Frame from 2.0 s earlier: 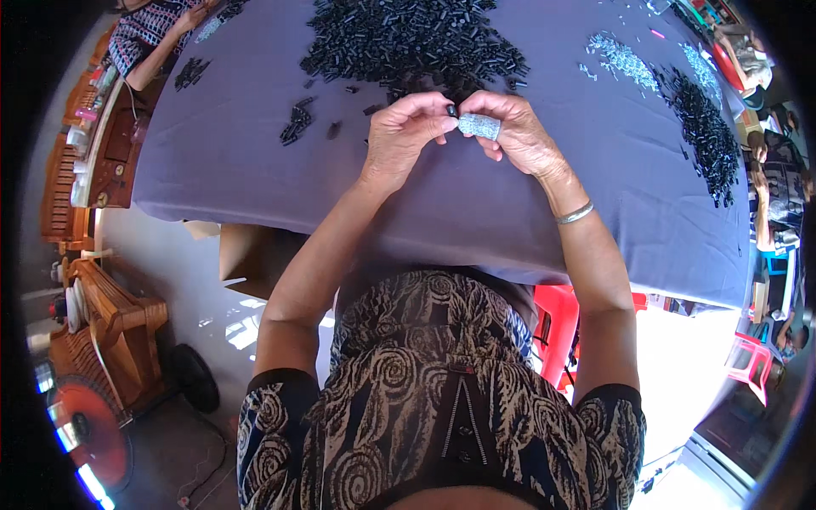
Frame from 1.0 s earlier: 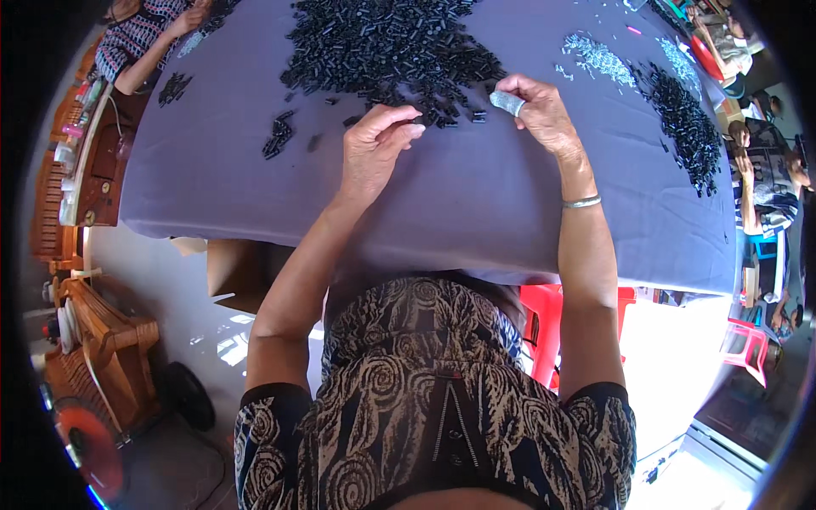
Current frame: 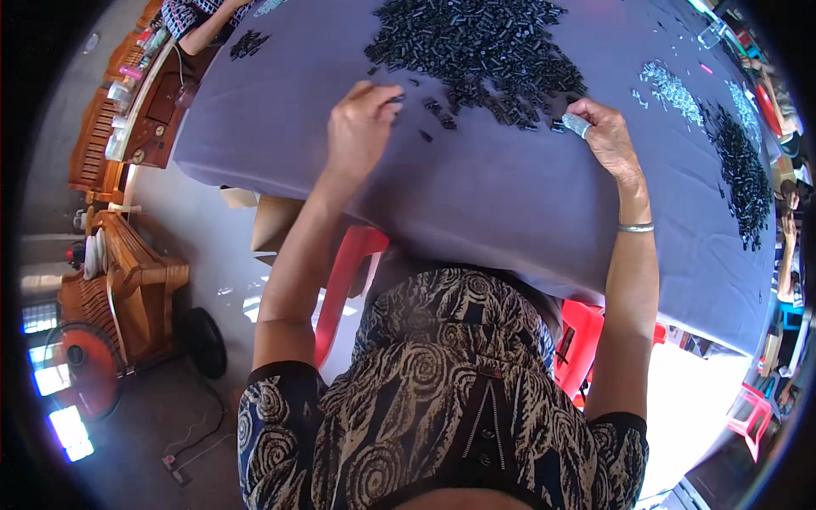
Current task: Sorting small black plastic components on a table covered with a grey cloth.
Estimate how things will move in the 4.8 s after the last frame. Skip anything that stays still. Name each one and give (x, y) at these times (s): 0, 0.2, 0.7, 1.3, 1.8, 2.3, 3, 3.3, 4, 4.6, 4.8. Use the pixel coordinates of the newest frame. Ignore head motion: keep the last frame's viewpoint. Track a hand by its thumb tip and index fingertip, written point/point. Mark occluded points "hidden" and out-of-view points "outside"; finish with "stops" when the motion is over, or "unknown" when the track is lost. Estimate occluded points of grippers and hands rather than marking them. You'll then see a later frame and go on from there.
small black plastic tube: (398, 98) (360, 99) hidden hidden hidden hidden hidden hidden hidden hidden hidden
small black plastic tube: (391, 119) (391, 119) (395, 116) (434, 101) (476, 108) (510, 144) (509, 150) stops
left hand: (393, 105)/(397, 90) (356, 105)/(359, 91) (394, 115)/(396, 102) (429, 106)/(434, 94) (469, 114)/(476, 102) (509, 152)/(517, 141) stops
right hand: (571, 120)/(568, 116) (573, 120)/(568, 116) (571, 119)/(568, 115) (573, 120)/(569, 115) (571, 119)/(568, 112) (603, 105)/(605, 99) (571, 114)/(571, 106) (623, 102)/(626, 95) (643, 105)/(644, 97) (613, 117)/(613, 112) (606, 132)/(605, 126)

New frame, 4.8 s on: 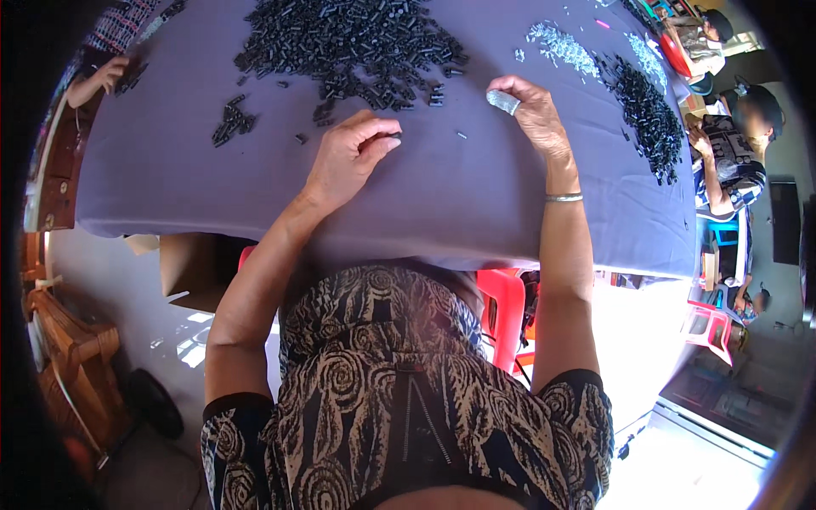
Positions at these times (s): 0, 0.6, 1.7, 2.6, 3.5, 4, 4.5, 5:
small black plastic tube: (394, 135) (395, 136) (362, 99) (395, 125) (383, 111) (375, 106) (379, 115) (394, 127)
tiny clear plastic insert: (462, 135) (462, 135) (344, 191) (399, 123) hidden hidden hidden hidden
left hand: (391, 142)/(396, 130) (395, 142)/(398, 130) (365, 106)/(365, 94) (391, 136)/(395, 118) (378, 115)/(384, 112) (365, 109)/(370, 110) (367, 113)/(372, 108) (385, 134)/(394, 117)
right hand: (492, 97)/(490, 91) (452, 141)/(455, 136) (367, 190)/(369, 181) (411, 115)/(409, 119) (395, 124)/(398, 129) (389, 118)/(384, 113) (380, 127)/(385, 115) (400, 131)/(401, 126)

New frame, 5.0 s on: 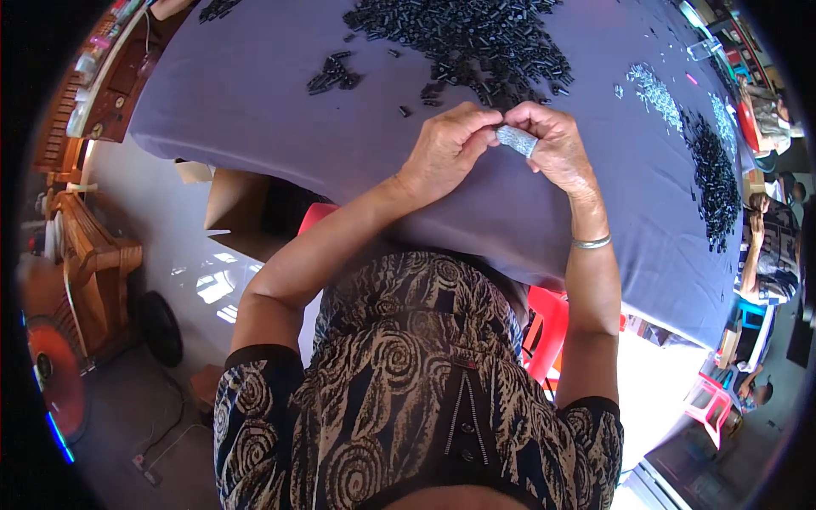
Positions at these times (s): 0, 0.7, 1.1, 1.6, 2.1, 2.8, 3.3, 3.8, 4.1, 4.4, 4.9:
small black plastic tube: (497, 126) (471, 83) hidden hidden hidden hidden hidden hidden hidden hidden hidden
small black plastic tube: (404, 111) (406, 110) (407, 109) (479, 94) (482, 110) (483, 114) (481, 109) (495, 107) (504, 107) (497, 115) hidden
left hand: (488, 131)/(500, 117) (463, 92)/(469, 77) (377, 35)/(377, 22) (450, 85)/(455, 73) (475, 117)/(483, 104) (477, 123)/(485, 109) (474, 115)/(483, 103) (484, 116)/(490, 104) (493, 119)/(500, 102) (492, 126)/(496, 108) (482, 130)/(490, 114)
right hand: (502, 132)/(504, 128) (493, 121)/(493, 116) (421, 118)/(422, 108) (487, 101)/(483, 96) (504, 104)/(497, 96) (494, 109)/(491, 103) (485, 102)/(482, 102) (528, 82)/(501, 99) (527, 96)/(481, 108) (505, 108)/(500, 139) (500, 111)/(509, 141)

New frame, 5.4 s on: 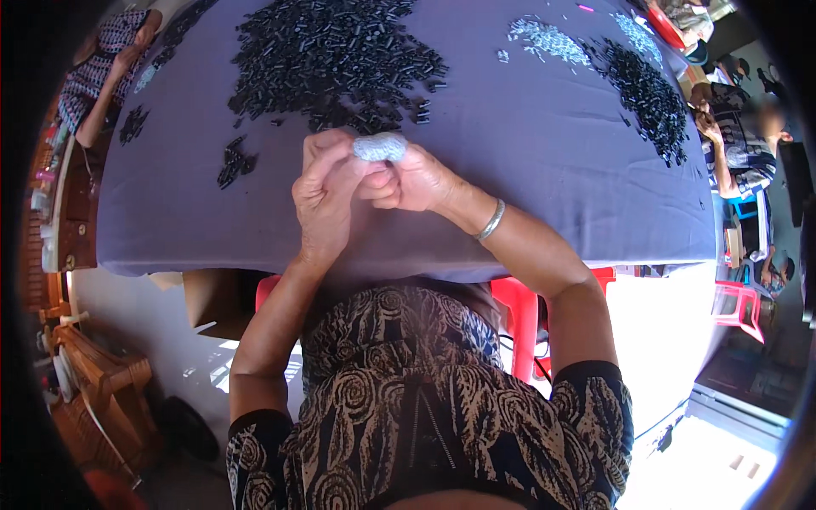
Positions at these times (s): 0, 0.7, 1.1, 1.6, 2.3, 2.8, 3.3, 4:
bunch of black plastic tubes: hidden (364, 122) (382, 114) (405, 112) stops
bunch of clear plastic inserts: hidden hidden hidden hidden hidden (585, 66) (524, 56) (518, 113)
left hand: (361, 162)/(360, 146) (262, 159)/(261, 150) (284, 155)/(281, 142) (327, 146)/(324, 135) (319, 136)/(318, 111) (305, 144)/(300, 125) (310, 143)/(307, 126) (319, 141)/(317, 124)
right hand: (364, 142)/(383, 162) (342, 192)/(344, 176) (321, 153)/(316, 140) (437, 105)/(435, 91) (493, 77)/(493, 73) (570, 66)/(589, 68) (506, 66)/(513, 50) (555, 110)/(551, 95)

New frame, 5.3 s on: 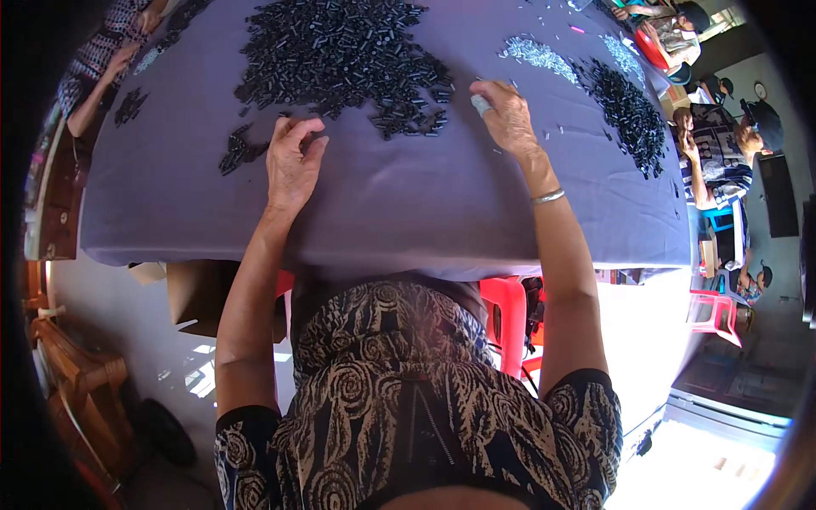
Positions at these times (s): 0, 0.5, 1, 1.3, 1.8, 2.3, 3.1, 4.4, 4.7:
right hand: (486, 100)/(475, 87) (462, 90)/(462, 85) (493, 102)/(483, 91) (460, 106)/(458, 92) (446, 115)/(443, 98) (458, 115)/(450, 101) (464, 111)/(455, 102) (507, 85)/(487, 90) (459, 111)/(456, 106)

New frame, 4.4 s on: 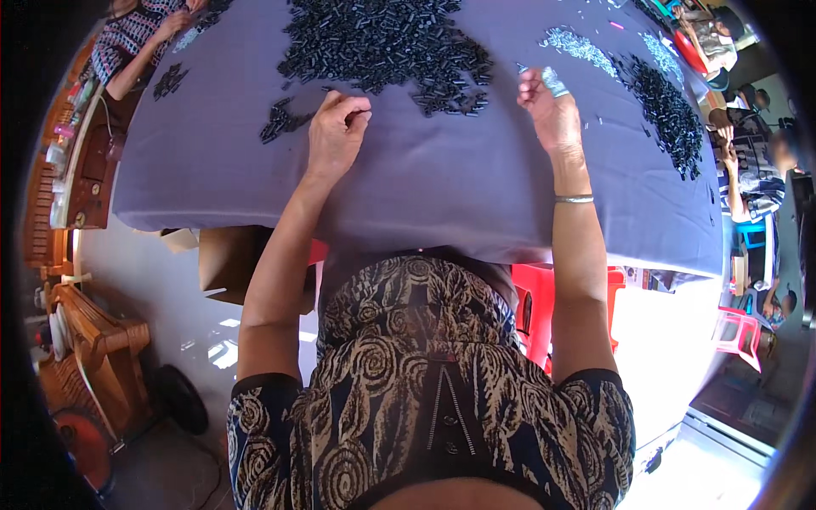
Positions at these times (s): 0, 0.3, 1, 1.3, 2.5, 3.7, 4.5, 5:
small black plastic tube: hidden hidden (486, 89) (475, 92) (422, 112) (428, 123) stops
left hand: (367, 113)/(367, 106) (368, 114)/(368, 105) (395, 116)/(400, 106) (471, 108)/(471, 83) (421, 120)/(427, 106) (418, 126)/(428, 125) (420, 126)/(427, 115) (422, 129)/(428, 118)
right hand: (548, 71)/(528, 75) (501, 94)/(499, 88) (488, 98)/(488, 88) (507, 100)/(488, 88) (582, 104)/(580, 100) (584, 125)/(587, 120) (436, 111)/(432, 109) (433, 115)/(432, 115)

